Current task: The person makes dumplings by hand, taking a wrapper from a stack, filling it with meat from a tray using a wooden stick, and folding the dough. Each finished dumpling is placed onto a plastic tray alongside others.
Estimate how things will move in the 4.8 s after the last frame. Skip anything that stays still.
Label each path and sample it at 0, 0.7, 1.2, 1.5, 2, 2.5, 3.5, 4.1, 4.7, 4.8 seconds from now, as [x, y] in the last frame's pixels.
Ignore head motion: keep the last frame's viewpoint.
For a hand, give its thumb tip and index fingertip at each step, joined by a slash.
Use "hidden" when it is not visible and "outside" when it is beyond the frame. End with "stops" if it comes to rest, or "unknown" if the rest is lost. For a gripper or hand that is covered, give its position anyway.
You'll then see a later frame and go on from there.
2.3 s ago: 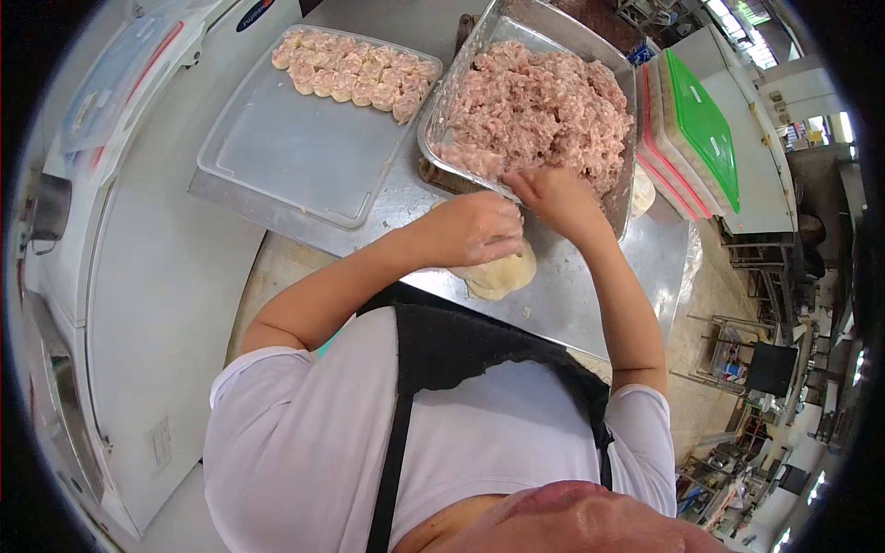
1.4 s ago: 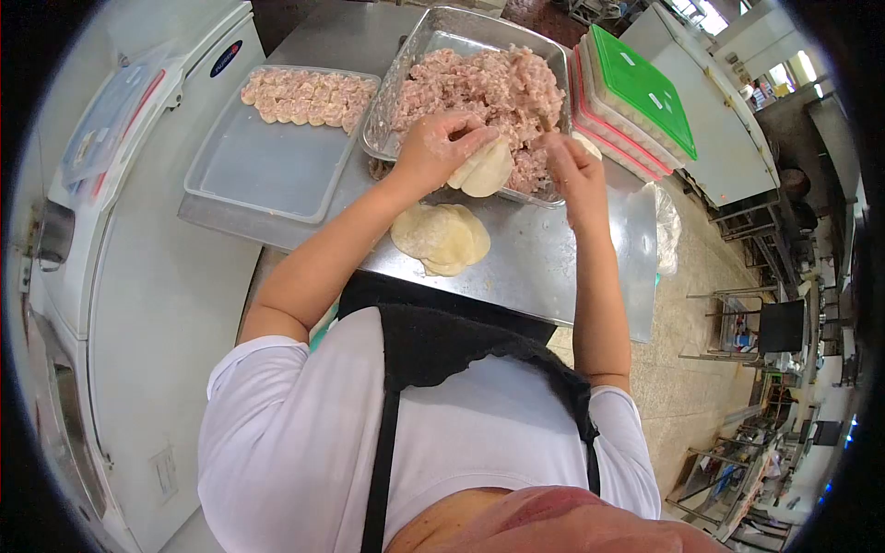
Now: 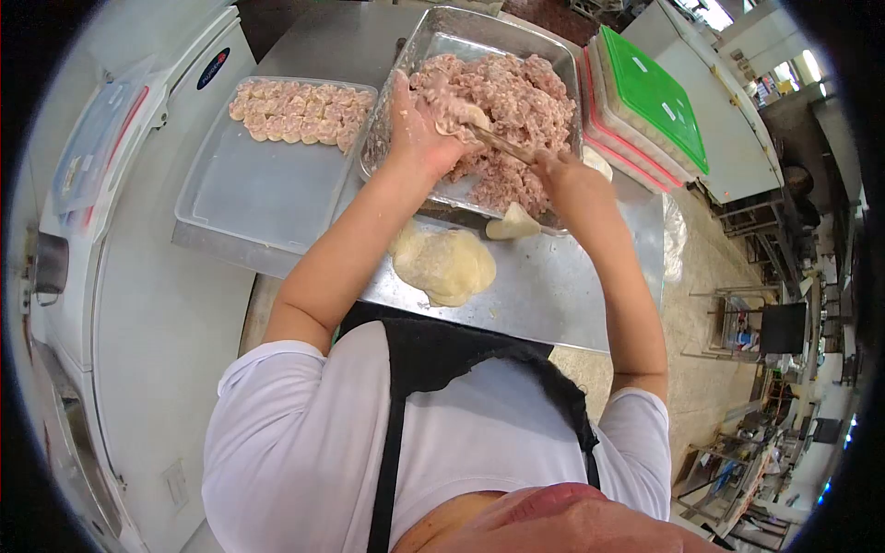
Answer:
wooden stick: [509, 147] [509, 160] [519, 148] [532, 143] [496, 128] [504, 161] [480, 139] [524, 122] [541, 123] [540, 121]
dumpling wrapper / dumpling: [456, 116] [449, 127] [467, 129] [452, 118] [437, 109] [455, 140] [429, 121] [294, 98] [244, 129] [246, 124]
left hand: [398, 68]/[457, 76] [473, 152]/[493, 112] [479, 151]/[484, 116] [478, 139]/[490, 84] [448, 126]/[440, 110] [471, 172]/[481, 132] [445, 138]/[439, 103] [304, 111]/[297, 84] [249, 138]/[241, 101] [247, 131]/[239, 96]
right hand: [541, 168]/[545, 161] [539, 178]/[531, 170] [538, 169]/[539, 153] [565, 173]/[557, 159] [524, 152]/[529, 135] [529, 179]/[523, 159] [515, 162]/[517, 144] [536, 149]/[535, 140] [551, 147]/[546, 137] [550, 149]/[543, 141]

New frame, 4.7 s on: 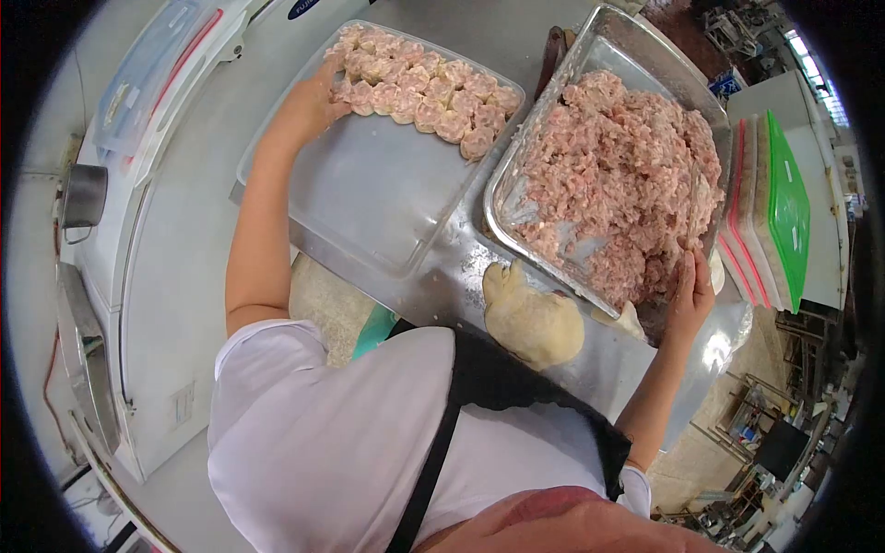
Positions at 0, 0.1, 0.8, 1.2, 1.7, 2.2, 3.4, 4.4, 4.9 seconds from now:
wooden stick: [691, 218] [691, 215] [699, 213] [703, 220] [619, 296] [634, 244] [622, 214] [660, 274] [700, 273]
dumpling wrapper / dumpling: [624, 319] [624, 319] [624, 319] [628, 321] [536, 189] [503, 181] [437, 171] [605, 195] [623, 183]
left hand: [345, 102]/[342, 52] [345, 90]/[340, 43] [574, 252]/[601, 230] [625, 330]/[642, 319] [577, 194]/[578, 165] [506, 163]/[537, 150] [417, 153]/[431, 127] [601, 140]/[637, 159] [637, 135]/[657, 149]
right hand: [691, 252]/[689, 235] [689, 253]/[685, 238] [693, 257]/[689, 243] [699, 275]/[697, 256] [647, 308]/[649, 308] [668, 243]/[685, 255] [636, 226]/[654, 232] [665, 320]/[671, 306] [708, 326]/[706, 303]

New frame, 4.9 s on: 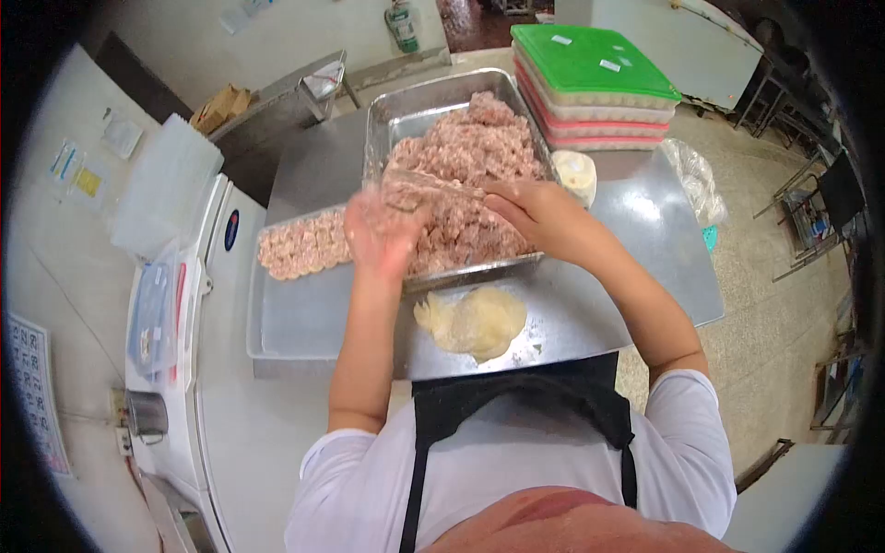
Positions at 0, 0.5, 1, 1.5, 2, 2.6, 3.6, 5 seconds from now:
wooden stick: [445, 187] [442, 222] [512, 192] [492, 188] [466, 227] [491, 191] [468, 193] [424, 265]
dumpling wrapper / dumpling: [401, 198] [406, 226] [403, 222] [413, 209] [428, 230] [410, 222] [291, 260] [264, 282]
left hand: [354, 180]/[397, 164] [440, 241]/[436, 207] [428, 225]/[419, 193] [445, 219]/[426, 175] [453, 244]/[452, 224] [444, 229]/[423, 185] [309, 266]/[298, 252] [453, 329]/[451, 314]
right hand: [492, 198]/[491, 191] [486, 223]/[483, 212] [545, 204]/[545, 199] [536, 209]/[531, 211] [505, 229]/[500, 222] [542, 205]/[538, 193] [489, 201]/[491, 191] [436, 259]/[457, 256]

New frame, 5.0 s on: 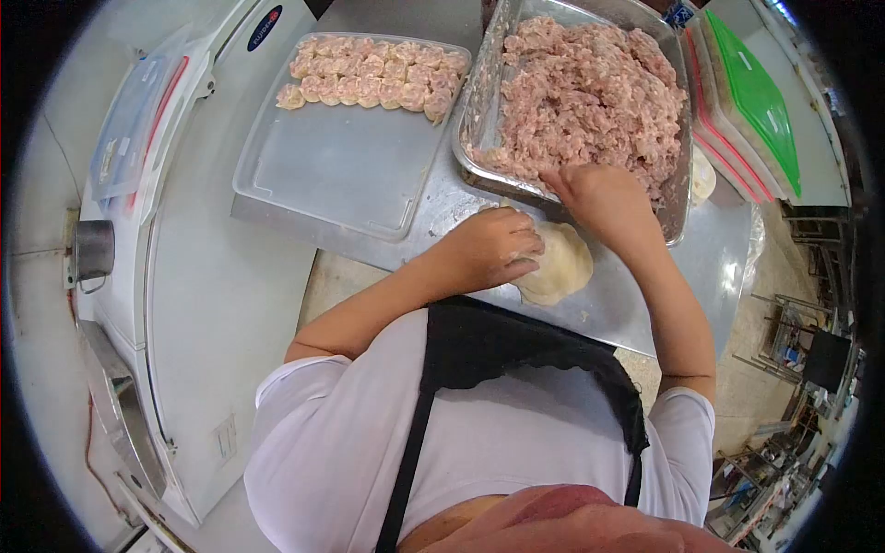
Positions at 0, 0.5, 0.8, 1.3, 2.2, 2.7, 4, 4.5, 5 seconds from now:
wooden stick: [532, 173] [563, 185] [590, 164] [608, 166] [646, 171] [636, 156] [619, 189] [613, 125] [613, 132]
dumpling wrapper / dumpling: [545, 260] [548, 264] [556, 266] [562, 220] [568, 112] [582, 115] [574, 154] [459, 75] [425, 125]
left hand: [531, 264]/[535, 245] [547, 262]/[544, 248] [563, 256]/[564, 241] [544, 179]/[570, 186] [514, 47]/[565, 63] [613, 140]/[617, 72] [590, 192]/[590, 152] [486, 117]/[475, 67] [431, 138]/[427, 74]
right hand: [554, 176]/[573, 185] [581, 189]/[604, 200] [607, 171]/[618, 181] [569, 184]/[582, 181] [673, 203]/[679, 186] [674, 200]/[661, 192] [667, 223]/[666, 199] [639, 162]/[639, 146] [634, 166]/[634, 153]

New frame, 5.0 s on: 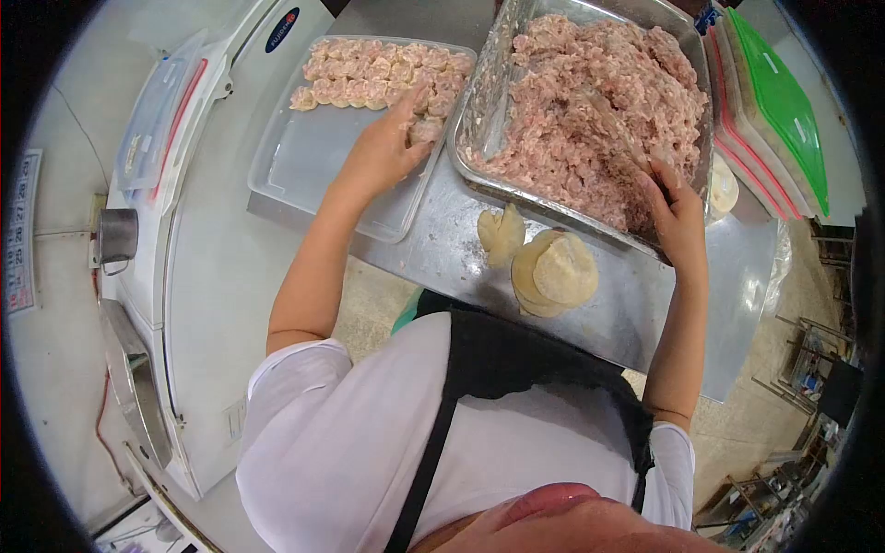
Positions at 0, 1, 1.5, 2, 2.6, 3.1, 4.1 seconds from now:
wooden stick: [622, 137] [564, 138] [543, 172] [536, 162] [627, 178] [547, 159] [680, 135]
dumpling wrapper / dumpling: [502, 235] [502, 235] [512, 231] [510, 225] [508, 86] [403, 77] [560, 77]
left hand: [431, 142]/[424, 77] [472, 200]/[477, 188] [507, 248]/[514, 240] [499, 205]/[518, 193] [450, 46]/[508, 51] [353, 64]/[392, 40] [547, 46]/[567, 41]
right hand: [643, 174]/[645, 160] [597, 140]/[625, 143] [569, 173]/[587, 183] [560, 179]/[575, 186] [661, 204]/[669, 198] [559, 169]/[582, 177] [713, 203]/[703, 179]

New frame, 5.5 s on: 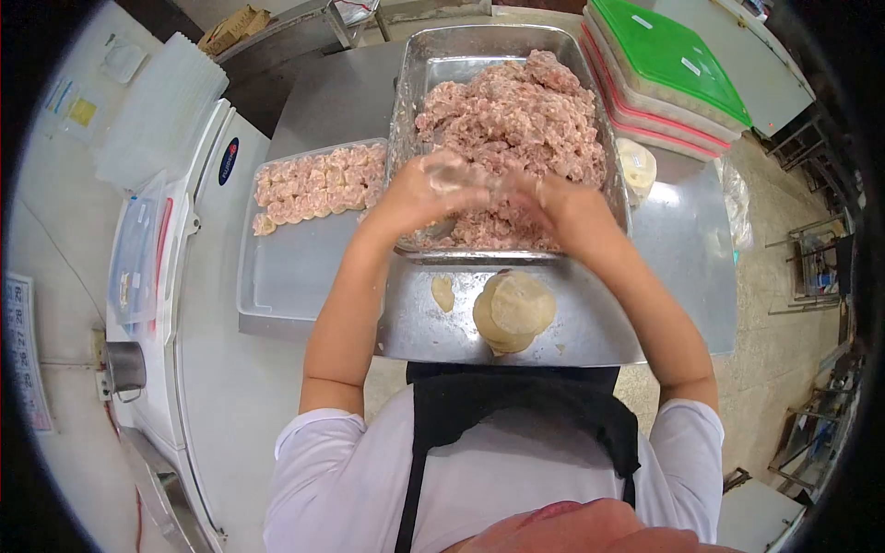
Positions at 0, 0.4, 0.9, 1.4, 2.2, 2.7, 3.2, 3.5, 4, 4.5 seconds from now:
wooden stick: [487, 185] [512, 200] [549, 200] [517, 177] [528, 176] [500, 196] [463, 243] [459, 220] [503, 232] [462, 235]
dumpling wrapper / dumpling: [445, 177] [465, 197] [488, 206] [293, 229] [348, 215] [346, 218] stops
dumpling wrapper / dumpling: [523, 303] [523, 303] [523, 303] [523, 303] [523, 303] [523, 303] [528, 301] [519, 297] [507, 277] [517, 297]
left hand: [474, 195]/[462, 168] [498, 224]/[494, 178] [513, 225]/[505, 189] [312, 245]/[296, 226] [350, 225]/[333, 175] [352, 241]/[352, 206] [507, 325]/[509, 314] [492, 322]/[497, 310] [475, 283]/[478, 271] [495, 309]/[512, 293]
right hand: [532, 203]/[523, 178] [578, 218]/[566, 196] [605, 233]/[595, 208] [546, 188]/[547, 174] [544, 188]/[545, 174] [534, 185]/[551, 184] [487, 250]/[502, 241] [474, 215]/[496, 210] [521, 226]/[540, 219] [468, 235]/[499, 231]

